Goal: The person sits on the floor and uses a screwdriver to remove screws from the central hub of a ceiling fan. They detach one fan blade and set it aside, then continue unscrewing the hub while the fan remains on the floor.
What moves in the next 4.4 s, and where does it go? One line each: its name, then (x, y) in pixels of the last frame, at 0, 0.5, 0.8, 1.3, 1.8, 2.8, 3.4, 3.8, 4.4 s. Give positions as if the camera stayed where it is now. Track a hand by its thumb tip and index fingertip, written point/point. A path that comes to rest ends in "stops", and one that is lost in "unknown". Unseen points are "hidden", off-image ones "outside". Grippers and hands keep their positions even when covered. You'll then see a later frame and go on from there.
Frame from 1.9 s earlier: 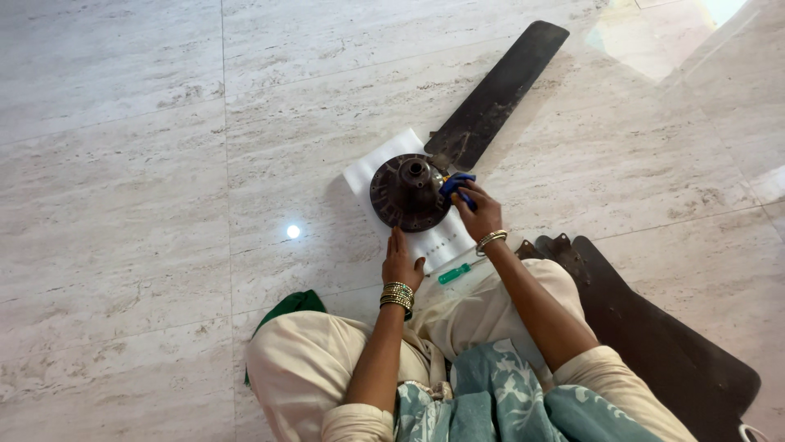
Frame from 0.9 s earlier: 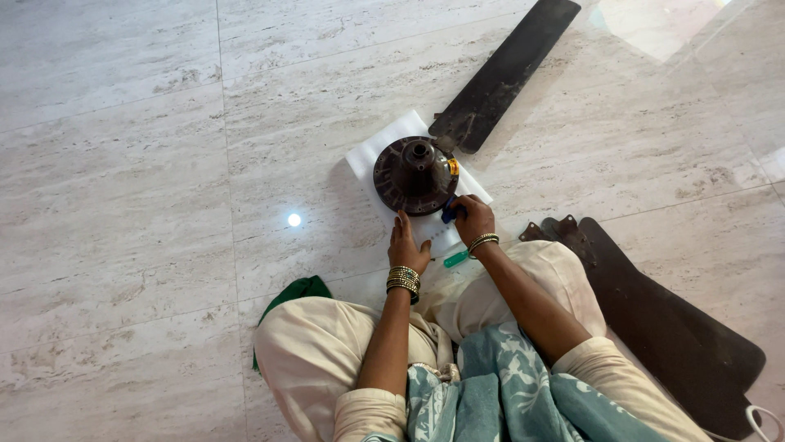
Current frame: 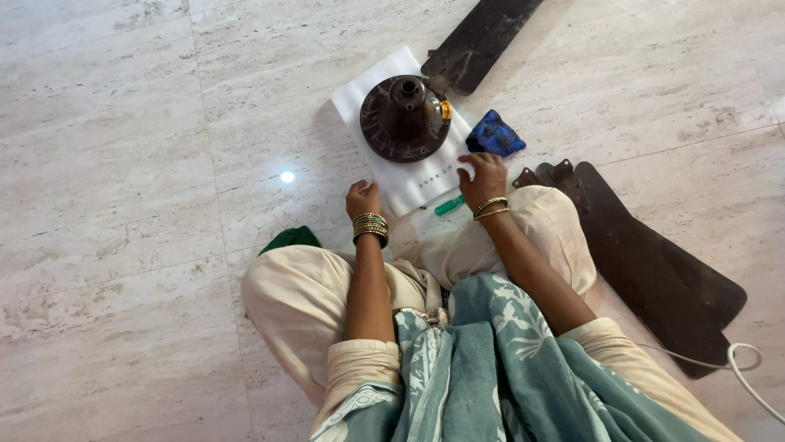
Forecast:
green-handled screwdriver: (446, 206) (446, 206) (446, 206) (446, 206) (446, 206) (463, 168) (489, 162) (479, 170) (496, 148)
dark fan blade: (481, 37) (481, 37) (481, 37) (481, 37) (481, 37) (481, 37) (481, 37) (481, 37) outside
white foam sheet: (405, 131) (413, 123) (410, 120) (409, 116) (406, 122) (408, 119) (411, 129) stops
left hand: (374, 183)/(364, 182) (395, 178)/(402, 180) (383, 183)/(379, 181) (413, 202)/(405, 191) (427, 206)/(421, 202) (427, 199)/(425, 199) (435, 158)/(414, 134) (434, 109)/(396, 88) (415, 134)/(397, 97)
right hand: (461, 174)/(460, 161) (423, 190)/(425, 179) (435, 168)/(440, 164) (433, 169)/(438, 165) (445, 168)/(447, 164) (455, 178)/(462, 167) (488, 152)/(502, 142) (480, 162)/(488, 156) (505, 151)/(526, 135)

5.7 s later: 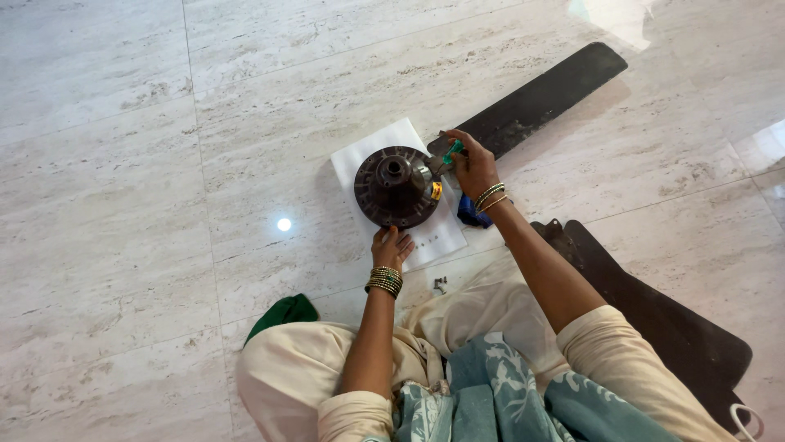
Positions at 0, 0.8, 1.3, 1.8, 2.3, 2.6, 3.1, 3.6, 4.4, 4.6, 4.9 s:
right hand: (458, 154)/(449, 130) (460, 157)/(452, 139) (445, 157)/(454, 142) (437, 159)/(439, 142) (450, 150)/(451, 140) (448, 150)/(450, 140) (450, 152)/(451, 138) stops

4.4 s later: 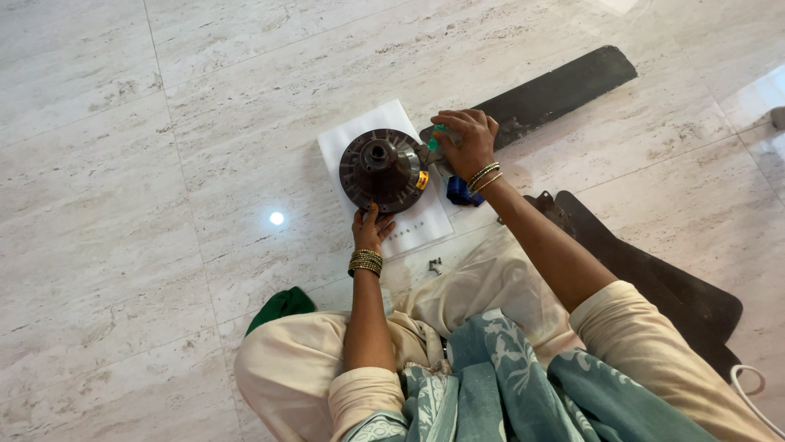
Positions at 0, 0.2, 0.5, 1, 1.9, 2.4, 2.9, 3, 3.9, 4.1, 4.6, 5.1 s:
green-handled screwdriver: (433, 144) (434, 142) (434, 142) (434, 144) (433, 143) (443, 158) (439, 157) (436, 159) (434, 158) (431, 159) (438, 158) (439, 156)
right hand: (437, 132)/(437, 119) (437, 134)/(436, 120) (438, 133)/(436, 118) (435, 131)/(438, 121) (432, 128)/(437, 113) (421, 161)/(431, 153) (422, 161)/(429, 155) (425, 158)/(425, 155) (422, 161)/(425, 153) (426, 157)/(422, 157) (429, 160)/(429, 156) (430, 153)/(426, 149)

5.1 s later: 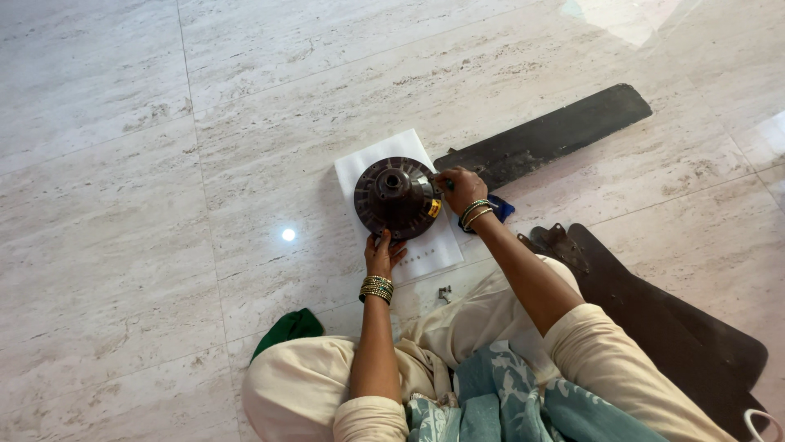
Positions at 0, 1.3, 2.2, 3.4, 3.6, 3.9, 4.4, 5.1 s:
green-handled screwdriver: (449, 185) (464, 173) (447, 163) (426, 156) (439, 158) (427, 151) (441, 153) (447, 161)
small metal screw: (433, 179) (428, 286) stops
left hand: (388, 229)/(382, 226) (391, 224)/(374, 226) (396, 228)/(366, 220) stops
right hand: (440, 182)/(437, 178) (468, 169)/(478, 153) (446, 155)/(449, 147) (426, 155)/(432, 151) (432, 157)/(436, 143) (415, 160)/(424, 149) (434, 158)/(437, 143) (448, 152)/(449, 138)

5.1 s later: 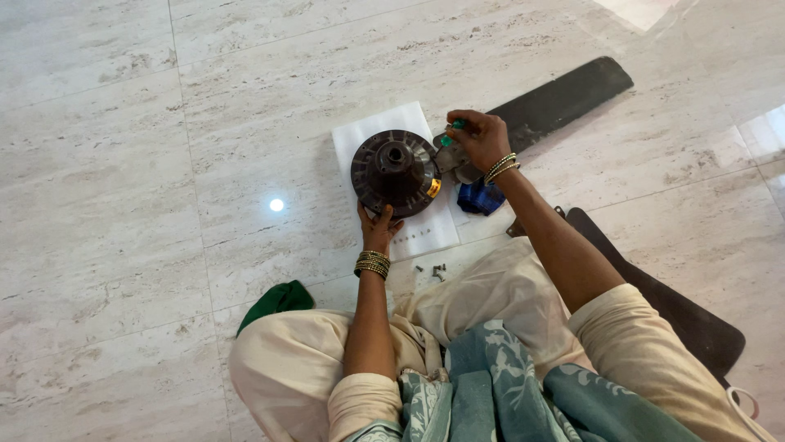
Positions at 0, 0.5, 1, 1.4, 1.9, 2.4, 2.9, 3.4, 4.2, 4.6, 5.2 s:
right hand: (448, 131)/(449, 115) (451, 127)/(452, 109) (452, 123)/(452, 108) (466, 125)/(458, 108) (466, 131)/(453, 115) (459, 130)/(452, 115) (453, 122)/(454, 110) (452, 133)/(450, 118) (454, 122)/(459, 103) (444, 122)/(452, 108) (445, 123)/(449, 106)

